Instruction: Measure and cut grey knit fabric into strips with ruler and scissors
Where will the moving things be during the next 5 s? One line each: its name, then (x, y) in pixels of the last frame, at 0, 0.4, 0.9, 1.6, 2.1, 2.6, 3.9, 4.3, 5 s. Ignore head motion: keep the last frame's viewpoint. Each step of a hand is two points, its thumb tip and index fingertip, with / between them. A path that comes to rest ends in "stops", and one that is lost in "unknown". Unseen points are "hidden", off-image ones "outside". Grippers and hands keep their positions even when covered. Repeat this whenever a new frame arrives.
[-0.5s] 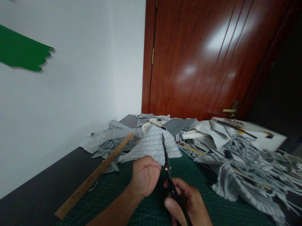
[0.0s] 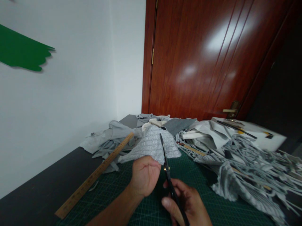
grey ribbed knit fabric: (151, 146) (148, 145) (145, 144) (145, 148) (145, 145) (144, 144) (151, 143) (153, 144) (154, 145)
left hand: (159, 163)/(161, 161) (156, 145)/(157, 136) (155, 145)/(152, 133) (158, 144)/(153, 135) (157, 148)/(150, 136) (156, 159)/(153, 139) (152, 140)/(154, 136) (147, 140)/(157, 135) (146, 142)/(159, 136)
right hand: (161, 201)/(160, 191) (159, 200)/(160, 191) (159, 205)/(159, 195) (163, 213)/(159, 192) (163, 210)/(158, 193) (162, 211)/(157, 195) (165, 216)/(158, 194) (168, 219)/(158, 195) (170, 210)/(160, 193)

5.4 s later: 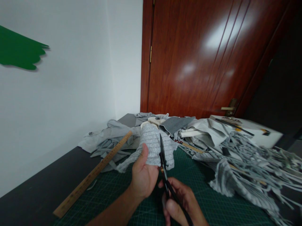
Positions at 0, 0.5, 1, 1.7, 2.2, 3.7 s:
grey ribbed knit fabric: (151, 144) (151, 144) (151, 145) (151, 145) (152, 145) (142, 145)
left hand: (145, 141)/(160, 138) (150, 143)/(158, 135) (148, 144)/(157, 135) (149, 144)/(156, 135) (148, 144)/(155, 134) (150, 140)/(149, 134)
right hand: (168, 207)/(158, 192) (167, 209)/(157, 193) (169, 208)/(159, 192) (167, 204)/(158, 193) (163, 200)/(158, 194) (155, 207)/(156, 195)

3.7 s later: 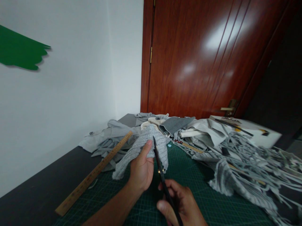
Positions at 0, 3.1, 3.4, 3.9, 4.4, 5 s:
black scissors: (162, 178) (172, 174) (172, 174) (169, 175) (171, 175) (173, 172)
grey ribbed knit fabric: (143, 144) (148, 155) (148, 155) (144, 154) (147, 153) (149, 153)
left hand: (151, 139)/(149, 134) (160, 151)/(163, 148) (160, 152)/(162, 149) (160, 155)/(158, 138) (158, 150)/(162, 147) (159, 152)/(164, 150)
right hand: (155, 205)/(156, 194) (168, 200)/(163, 190) (170, 198)/(165, 189) (167, 202)/(163, 191) (169, 202)/(163, 187) (174, 195)/(166, 182)

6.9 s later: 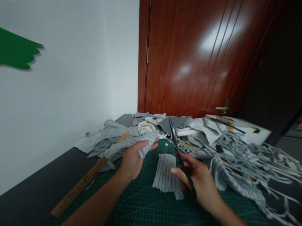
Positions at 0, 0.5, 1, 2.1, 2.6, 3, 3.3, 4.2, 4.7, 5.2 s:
black scissors: (179, 157) (221, 161) (212, 155) (223, 164) stops
grey ribbed knit fabric: (135, 143) (125, 154) (127, 151) (141, 136) stops
small grey knit fabric rectangle: (167, 175) (167, 175) (167, 175) (159, 161) (161, 161) (161, 186) (163, 184) (164, 181) (164, 183) (160, 187)
left hand: (150, 141)/(154, 137) (140, 162)/(137, 172) (130, 141)/(127, 142) (154, 146)/(154, 150) (147, 149)/(144, 155) (141, 171)/(143, 164) (157, 183)/(165, 158) (157, 190)/(166, 169) (158, 193)/(171, 175) (158, 199)/(164, 177)
right hand: (171, 168)/(172, 160) (224, 168)/(216, 159) (210, 155)/(204, 152) (165, 160)/(163, 156) (171, 155)/(171, 148) (172, 177)/(174, 163) (171, 171)/(164, 162) (170, 166)/(174, 161) (177, 170)/(173, 159) (173, 186)/(164, 181)

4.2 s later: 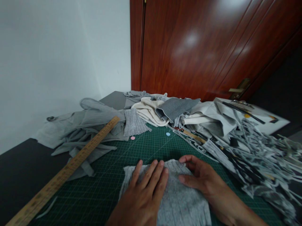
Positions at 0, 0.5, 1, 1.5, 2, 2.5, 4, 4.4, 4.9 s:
small grey knit fabric rectangle: (168, 195) (167, 194) (162, 199) (153, 197) (150, 203) (157, 204) (141, 210) stops
wooden ruler: (76, 161) (76, 161) (76, 161) (76, 161) (76, 161) (76, 161) (102, 174) (163, 185) (166, 185)
left hand: (155, 198)/(170, 173) (156, 201)/(176, 182) (158, 215)/(167, 184) outside/(147, 174) outside/(143, 172) outside/(158, 171) (118, 165)/(112, 159) (179, 186)/(173, 162) (177, 215)/(184, 196)
right hand: (178, 175)/(181, 163) (184, 173)/(178, 158) (177, 193)/(165, 188) (179, 206)/(163, 168) outside/(163, 171) outside/(167, 171) (184, 224)/(176, 176) (184, 208)/(180, 173) outside/(173, 177)

